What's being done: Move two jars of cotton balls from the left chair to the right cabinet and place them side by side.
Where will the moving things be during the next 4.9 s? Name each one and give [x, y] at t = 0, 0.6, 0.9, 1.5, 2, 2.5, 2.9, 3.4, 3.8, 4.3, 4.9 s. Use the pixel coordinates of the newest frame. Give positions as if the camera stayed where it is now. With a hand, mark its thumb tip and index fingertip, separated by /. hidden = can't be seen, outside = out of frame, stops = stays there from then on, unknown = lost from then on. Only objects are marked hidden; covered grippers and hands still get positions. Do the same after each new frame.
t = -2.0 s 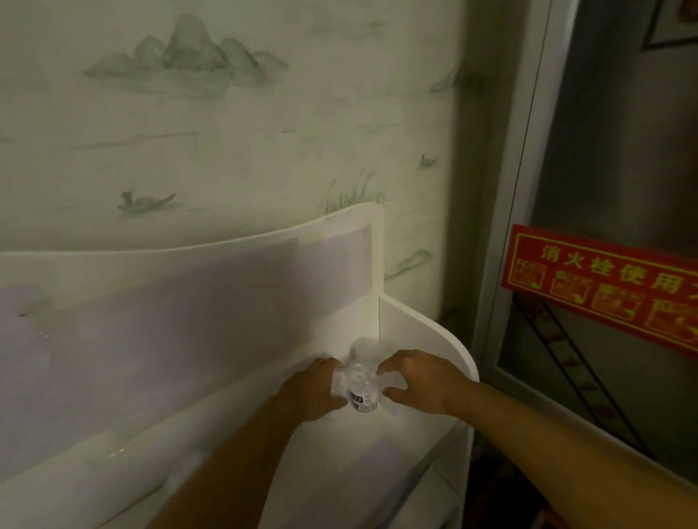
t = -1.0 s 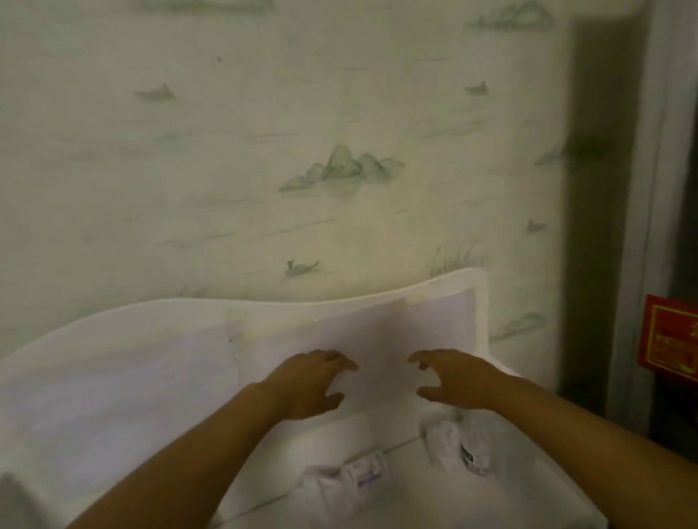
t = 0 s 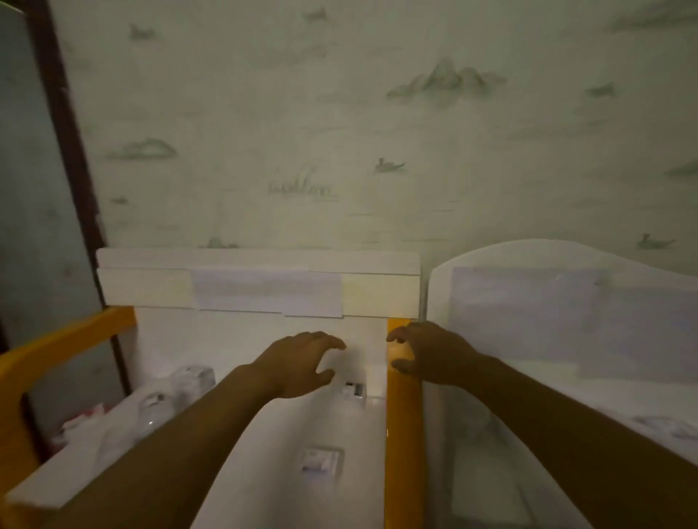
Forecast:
clear cotton ball jar with black label: [156, 412] [156, 412] [156, 412] [156, 412] [154, 402] [171, 368] [226, 331] [347, 340] [458, 359] [542, 453] [523, 459]
clear cotton ball jar with white label: [194, 382] [194, 382] [194, 382] [184, 375] [189, 382] [227, 367] [285, 328] [409, 343] [554, 402] [622, 501] [567, 458]
left hand: [336, 368]/[346, 339] [167, 415]/[176, 385] [153, 398]/[159, 378] [147, 425]/[186, 398] [157, 423]/[183, 386] [177, 389]/[203, 354] [236, 349]/[260, 318] [353, 362]/[377, 329] [463, 388]/[483, 334] [539, 483]/[554, 432] [518, 480]/[519, 435]
right hand: [388, 359]/[386, 334] [246, 377]/[245, 355] [225, 362]/[223, 345] [189, 379]/[191, 362] [184, 398]/[201, 368] [214, 382]/[229, 352] [282, 347]/[293, 315] [407, 367]/[416, 329] [547, 433]/[549, 376] outside/[613, 469] [565, 479]/[565, 433]

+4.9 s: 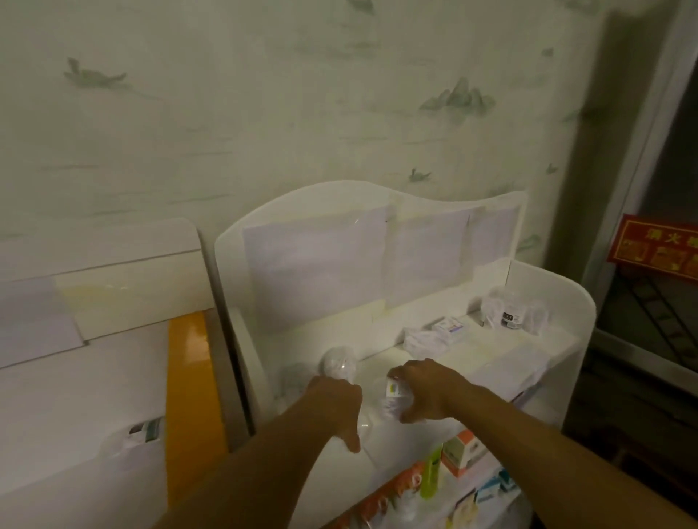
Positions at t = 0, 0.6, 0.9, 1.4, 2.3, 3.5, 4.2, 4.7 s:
clear cotton ball jar with black label: [361, 421] [357, 409] [355, 404] [341, 408] stops
clear cotton ball jar with white label: [395, 397] [366, 375] [367, 371] [373, 369] stops
clear plastic cotton pack: outside outside outside outside outside outside outside [23, 526]
left hand: [361, 442]/[353, 392] [356, 412]/[339, 371] [355, 418]/[343, 366] [338, 347]/[330, 329] outside outside outside outside
right hand: [396, 418]/[388, 371] [379, 386]/[365, 358] [384, 391]/[367, 345] [370, 335]/[356, 313] [53, 436]/[43, 392] outside outside outside

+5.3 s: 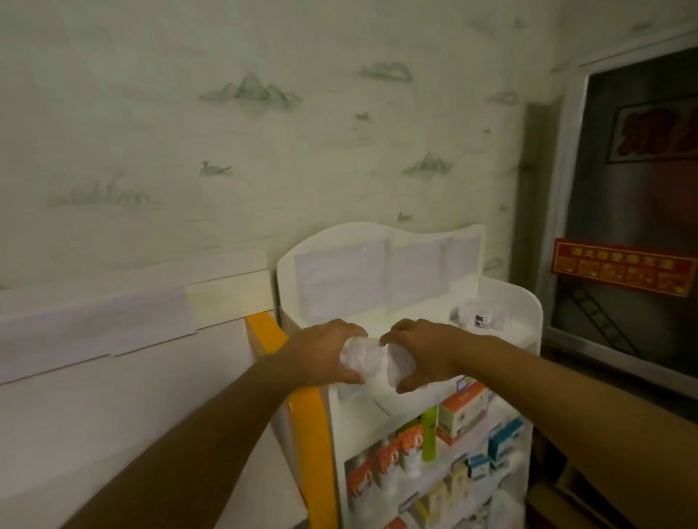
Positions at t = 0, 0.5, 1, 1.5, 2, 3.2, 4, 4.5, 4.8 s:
clear cotton ball jar with black label: [361, 357] [411, 378] [415, 335] [416, 334] [393, 329] [481, 322] stops
clear plastic cotton pack: [399, 363] [461, 380] [459, 345] [445, 327] [417, 328] hidden hidden [421, 331] [421, 331]
left hand: [371, 382]/[370, 337] [420, 392]/[418, 355] [421, 339]/[418, 318] [426, 331]/[423, 316] [417, 323]/[405, 305] [489, 315]/[483, 308] [490, 302]/[480, 296] [424, 284]/[420, 278] [383, 291]/[376, 278]
right hand: [397, 389]/[376, 336] [459, 398]/[442, 360] [454, 356]/[443, 331] [450, 333]/[441, 313] [424, 333]/[413, 315] [497, 300]/[493, 296] [508, 298]/[502, 295] [453, 282]/[443, 279] [420, 280]/[408, 271]

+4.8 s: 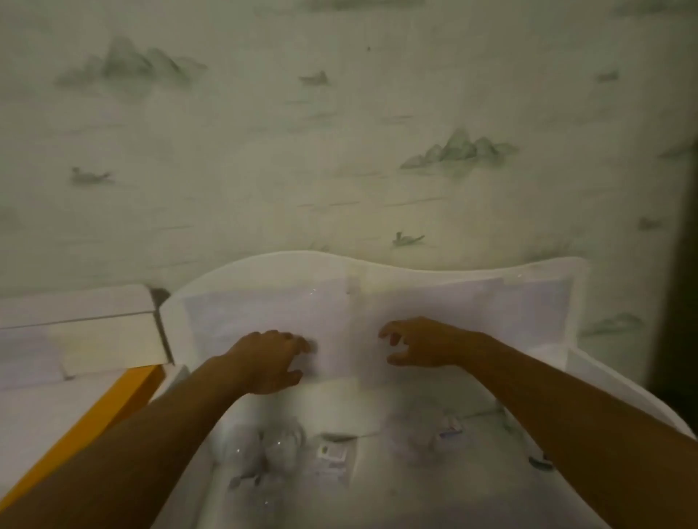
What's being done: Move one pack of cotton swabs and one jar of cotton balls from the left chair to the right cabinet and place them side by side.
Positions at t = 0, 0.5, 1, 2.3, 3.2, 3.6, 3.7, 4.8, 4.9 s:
cotton swab pack with blue-striped label: hidden outside outside outside outside outside outside [351, 446] [370, 428]
clear cotton ball jar with black label: hidden outside hidden [69, 469] [56, 463] [12, 388] [21, 378] outside [472, 510]
left hand: [306, 370]/[314, 342] [18, 448]/[48, 409] outside outside outside/[26, 476] outside/[31, 369] outside/[33, 352] [350, 467]/[383, 417] [372, 450]/[398, 403]
right hand: [387, 360]/[381, 334] [82, 437]/[101, 392] outside [51, 485]/[77, 451] [43, 489]/[71, 432] [6, 420]/[43, 354] [15, 411]/[60, 341] outside/[452, 478] [446, 527]/[468, 462]

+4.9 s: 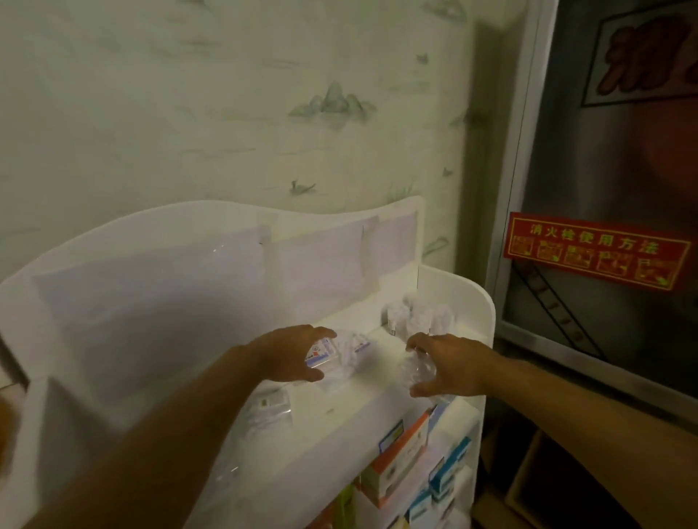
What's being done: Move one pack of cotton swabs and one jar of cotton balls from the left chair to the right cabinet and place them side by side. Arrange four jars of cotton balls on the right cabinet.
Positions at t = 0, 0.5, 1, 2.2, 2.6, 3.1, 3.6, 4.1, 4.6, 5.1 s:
clear cotton ball jar: hidden hidden hidden [205, 422] [205, 422] [205, 422] [192, 432] [179, 442] [174, 439] [243, 400]
clear cotton ball jar: hidden hidden hidden [219, 417] [219, 417] [219, 417] [219, 417] [219, 417] [213, 419] [271, 388]
clear cotton ball jar with black label: [218, 473] [218, 473] [218, 473] [218, 473] [218, 473] [218, 473] [218, 473] [218, 473] [219, 470] [283, 434]
cotton swab pack with blue-striped label: [321, 353] [341, 331] [349, 327] [340, 330] stops
clear cotton ball jar with black label: [418, 368] [416, 339] [423, 325] [442, 333] stops
left hand: [325, 372]/[333, 329] [344, 346]/[349, 314] [358, 335]/[354, 306] [413, 363]/[413, 349] [415, 366]/[415, 351] [392, 341]/[392, 323] [260, 392]/[256, 363] [196, 459]/[178, 441] [201, 435]/[159, 427] [269, 403]/[225, 389]
right hand: [405, 388]/[402, 344] [405, 348]/[403, 319] [425, 327]/[415, 307] [440, 334]/[433, 311] [444, 341]/[435, 313] [428, 299]/[420, 287] [316, 332]/[307, 321] [262, 425]/[246, 398] [217, 439]/[208, 399] [290, 394]/[269, 363]

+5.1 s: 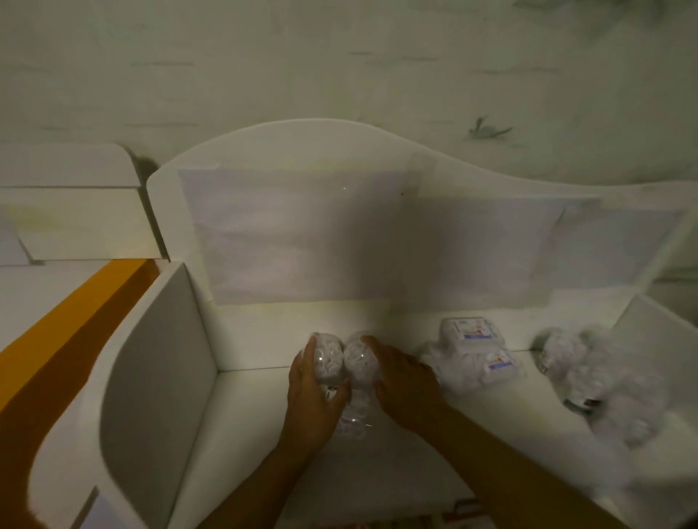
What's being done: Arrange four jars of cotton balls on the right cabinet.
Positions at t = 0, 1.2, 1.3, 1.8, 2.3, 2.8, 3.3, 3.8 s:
clear cotton ball jar: [326, 359] [440, 368] [440, 368] [429, 360] [297, 368] [263, 371] [265, 361] [274, 376]
clear cotton ball jar: [361, 359] [464, 361] [464, 361] [462, 357] [394, 359] [323, 367] [319, 360] [322, 359]
clear cotton ball jar with black label: [351, 414] [461, 424] [461, 427] [454, 421] stops
cotton swab pack with blue-striped label: [471, 333] [554, 334] stops
left hand: [350, 376]/[315, 337] [455, 386]/[419, 343] [459, 387]/[418, 343] [443, 374]/[418, 336] [317, 373]/[282, 346] [286, 371]/[246, 353] [297, 365]/[258, 334] [416, 362]/[409, 343]
right hand: [376, 376]/[367, 333] [477, 381]/[474, 334] [472, 383]/[471, 334] [467, 365]/[464, 329] [391, 376]/[390, 334] [311, 376]/[326, 339] [308, 377]/[322, 332] [445, 351]/[440, 336]

